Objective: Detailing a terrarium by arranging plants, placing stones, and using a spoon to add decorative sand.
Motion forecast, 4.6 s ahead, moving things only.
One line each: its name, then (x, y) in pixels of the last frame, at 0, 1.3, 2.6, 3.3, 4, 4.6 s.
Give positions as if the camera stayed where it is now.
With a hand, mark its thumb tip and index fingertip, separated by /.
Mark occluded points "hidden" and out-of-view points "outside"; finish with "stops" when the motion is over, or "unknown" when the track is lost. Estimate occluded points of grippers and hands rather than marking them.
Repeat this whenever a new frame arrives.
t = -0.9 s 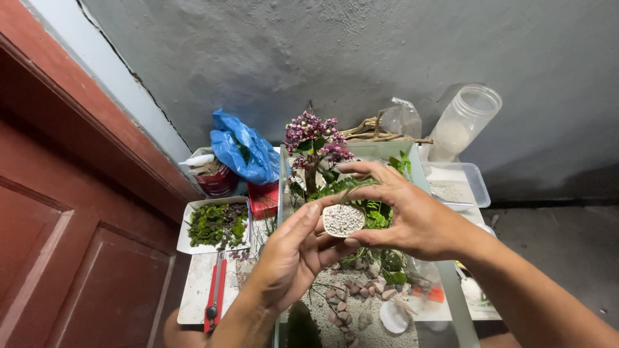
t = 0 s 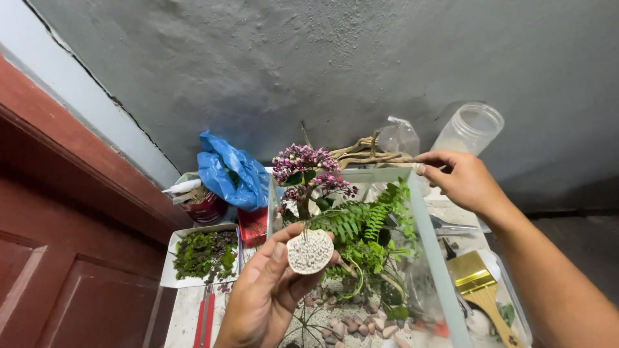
clear plastic bag of shells: hidden hidden hidden (400, 141) (504, 316) (474, 303)
small clear plastic bag: hidden (423, 166) hidden (425, 182) stops
left hand: (281, 245)/(301, 228) (278, 243)/(297, 228) (280, 241)/(300, 228) (278, 242)/(297, 222) (275, 243)/(293, 220) (274, 245)/(290, 221)
right hand: (420, 168)/(415, 164) (436, 157)/(432, 159) (369, 184)/(364, 187) (415, 132)/(415, 132) (521, 300)/(521, 310) (485, 289)/(486, 299)

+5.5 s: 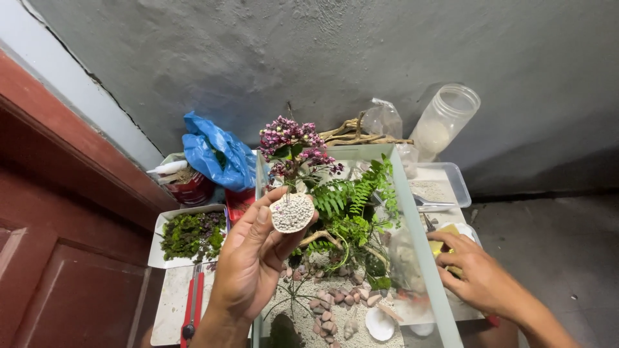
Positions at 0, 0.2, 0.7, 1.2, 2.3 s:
small white cup of pebbles: (291, 213) (294, 213) (313, 228) (320, 237) (323, 243)
left hand: (267, 211)/(282, 192) (268, 211)/(287, 191) (285, 223)/(307, 204) (294, 231)/(315, 214) (300, 232)/(318, 213)
right hand: (435, 267)/(437, 278) (427, 258)/(424, 253) (435, 259)/(432, 260) (436, 268)/(435, 268) (351, 249)/(343, 229)

